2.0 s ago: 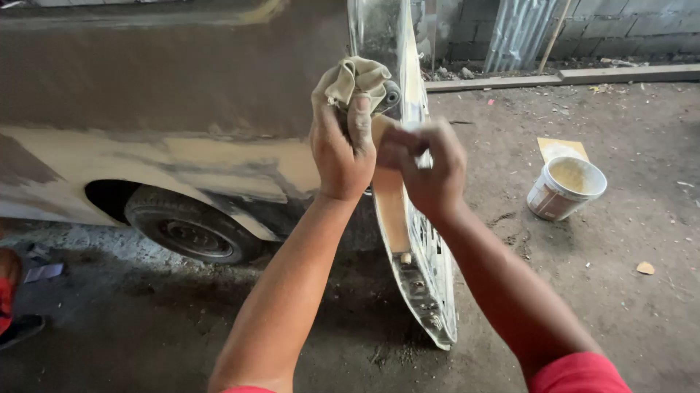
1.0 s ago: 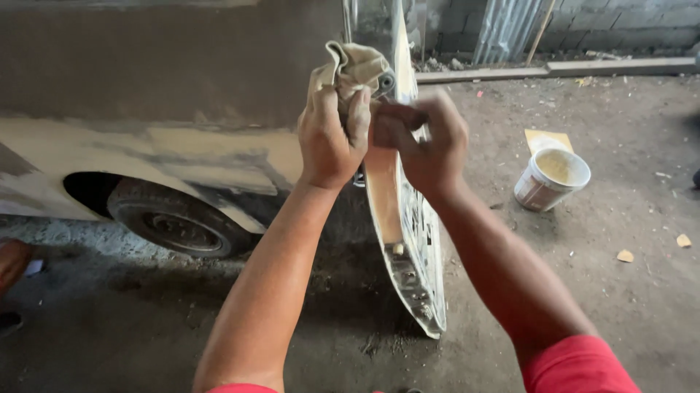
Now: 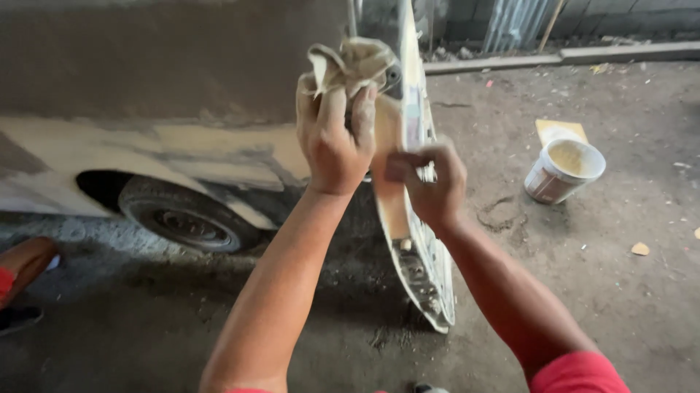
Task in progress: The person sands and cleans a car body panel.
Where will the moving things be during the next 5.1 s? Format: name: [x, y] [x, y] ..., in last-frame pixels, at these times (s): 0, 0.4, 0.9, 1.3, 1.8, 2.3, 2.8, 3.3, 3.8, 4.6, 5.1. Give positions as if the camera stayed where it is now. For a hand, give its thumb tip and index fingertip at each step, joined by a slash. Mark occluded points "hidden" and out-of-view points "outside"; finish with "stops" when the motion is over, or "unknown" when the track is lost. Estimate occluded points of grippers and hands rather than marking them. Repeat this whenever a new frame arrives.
crumpled beige rag: [352, 68] [354, 68] [353, 72] [354, 68] [353, 66] [355, 69] [406, 63] [406, 209] [423, 67] [430, 63] [426, 49]
reddish-brown sandpaper piece: [401, 166] [400, 144] [398, 128] [404, 140] [397, 166] [400, 119] [399, 169] [451, 194] [411, 203] [394, 156] [401, 191]
left hand: [370, 88]/[354, 88] [371, 88]/[357, 91] [375, 95]/[359, 95] [374, 93]/[361, 91] [370, 96]/[355, 82] [370, 90]/[361, 90] [389, 81]/[383, 47] [403, 219]/[401, 214] [398, 67]/[397, 60] [402, 75]/[413, 46] [403, 46]/[408, 29]
right hand: [405, 162]/[417, 159] [404, 140]/[420, 143] [404, 130]/[417, 130] [409, 135]/[421, 131] [408, 163]/[413, 161] [400, 118]/[415, 116] [406, 164]/[410, 162] [452, 196]/[458, 195] [405, 202]/[408, 197] [404, 161]/[410, 162] [400, 185]/[406, 182]

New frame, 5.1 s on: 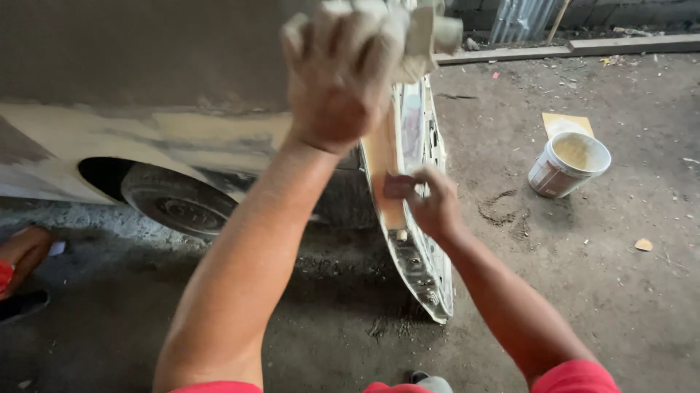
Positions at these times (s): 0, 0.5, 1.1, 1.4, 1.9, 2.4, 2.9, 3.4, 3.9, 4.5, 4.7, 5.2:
reddish-brown sandpaper piece: [399, 186] [395, 163] [399, 175] [397, 151] [394, 168] [387, 140] [399, 159] [399, 164] [398, 128] [401, 174] [400, 127] [400, 171]
left hand: [396, 36]/[400, 19] [388, 36]/[399, 9] [388, 34]/[395, 4] [391, 37]/[399, 7] [391, 39]/[399, 5] [390, 46]/[401, 9] [386, 48]/[400, 10] [388, 49]/[397, 19] [388, 50]/[401, 22] [394, 57]/[400, 24] stops
right hand: [398, 180]/[404, 177] [403, 157]/[409, 153] [396, 168]/[407, 167] [402, 153]/[412, 154] [400, 161]/[408, 158] [401, 136]/[410, 136] [404, 154]/[410, 155] [403, 160]/[414, 161] [400, 126]/[408, 132] [401, 173]/[411, 171] [404, 130]/[416, 129] [402, 163]/[411, 168]

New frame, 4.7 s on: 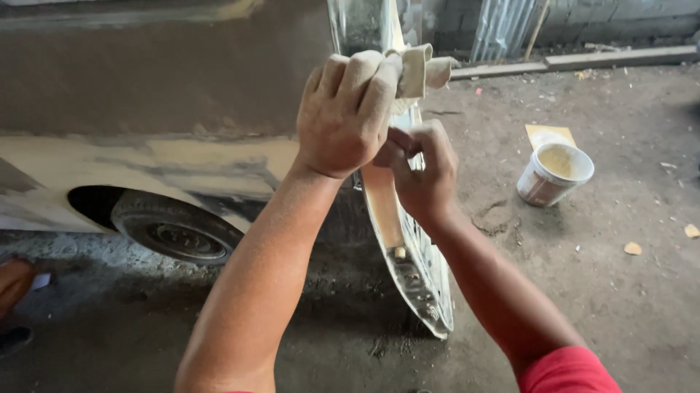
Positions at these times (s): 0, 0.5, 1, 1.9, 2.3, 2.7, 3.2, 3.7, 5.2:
reddish-brown sandpaper piece: [394, 145] [395, 186] [398, 150] [394, 190] [394, 189] [396, 188] [401, 146] [395, 170] [395, 188]
right hand: [397, 148]/[408, 146] [396, 179]/[406, 184] [399, 150]/[412, 160] [390, 177]/[400, 186] [392, 180]/[401, 186] [392, 184]/[403, 186] [396, 140]/[408, 152] [390, 160]/[402, 170] [396, 180]/[401, 185]

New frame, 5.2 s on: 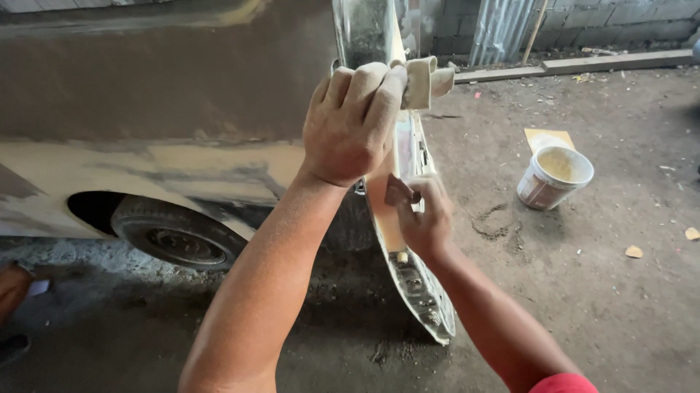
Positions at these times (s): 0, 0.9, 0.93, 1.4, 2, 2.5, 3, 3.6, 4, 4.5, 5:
reddish-brown sandpaper piece: [398, 190] [403, 154] [402, 152] [398, 187] [402, 150] [401, 183] [401, 187] [398, 167] [398, 169] [404, 192] [400, 153]
right hand: [399, 182]/[404, 187] [403, 152]/[411, 155] [404, 156]/[411, 159] [399, 176]/[405, 181] [402, 147]/[407, 149] [407, 181]/[408, 181] [407, 183]/[410, 181] [402, 166]/[405, 164] [402, 168]/[406, 166] [412, 181]/[414, 186] [397, 151]/[405, 150]

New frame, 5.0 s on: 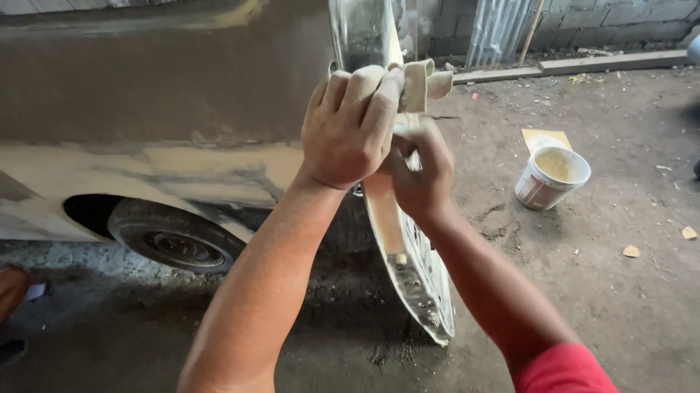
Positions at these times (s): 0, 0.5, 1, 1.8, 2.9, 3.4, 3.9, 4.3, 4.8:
crumpled beige rag: [416, 86] [402, 69] [386, 69] [390, 62] [393, 74] [390, 67] stops
reddish-brown sandpaper piece: [396, 148] [392, 150] [413, 175] [398, 158] [397, 143] [400, 179] [397, 138] [392, 149] [385, 180]
left hand: [392, 88]/[398, 66] [374, 75]/[376, 45] [373, 83]/[360, 51] [357, 69]/[366, 41] [363, 77]/[372, 49] stops
right hand: [393, 146]/[401, 144] [398, 153]/[404, 152] [409, 167]/[419, 170] [400, 150]/[408, 157] [402, 141]/[407, 144] [403, 163]/[408, 169] [394, 134]/[406, 141] [392, 147]/[401, 147] [391, 166]/[395, 165]

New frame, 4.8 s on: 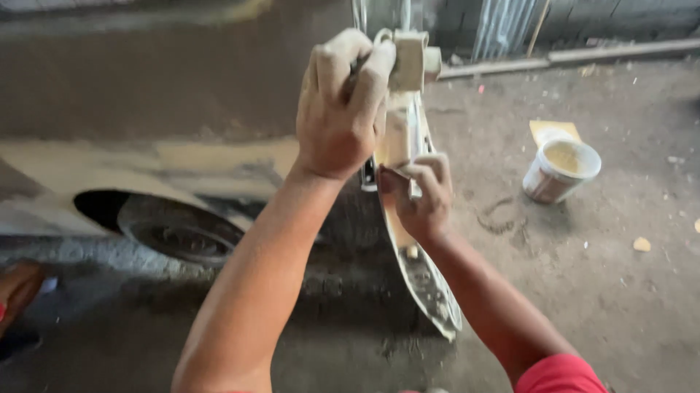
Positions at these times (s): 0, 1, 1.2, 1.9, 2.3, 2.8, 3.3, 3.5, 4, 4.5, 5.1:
crumpled beige rag: [406, 63] [397, 170] [402, 183] [420, 240] [409, 253] [404, 231] [413, 245] [407, 236] [419, 228] [399, 214] [425, 204]
reddish-brown sandpaper piece: [393, 179] [447, 192] [441, 194] [424, 210] [405, 225] [425, 221] [409, 196] [402, 192] [422, 176] [413, 136] [401, 129]
left hand: [380, 72]/[389, 46] [420, 163]/[416, 150] [417, 180]/[416, 168] [418, 217]/[430, 212] [395, 223]/[404, 223] [420, 227]/[418, 224] [403, 219]/[411, 203] [397, 213]/[406, 200] [405, 196]/[415, 183] [383, 204]/[391, 199] [425, 208]/[420, 194]
right hand: [399, 165]/[403, 164] [452, 184]/[450, 181] [448, 186]/[444, 178] [427, 217]/[423, 214] [411, 258]/[418, 222] [432, 231]/[426, 223] [416, 209]/[414, 200] [433, 218]/[447, 188] [432, 193]/[417, 185] [434, 151]/[420, 135] [412, 141]/[393, 128]

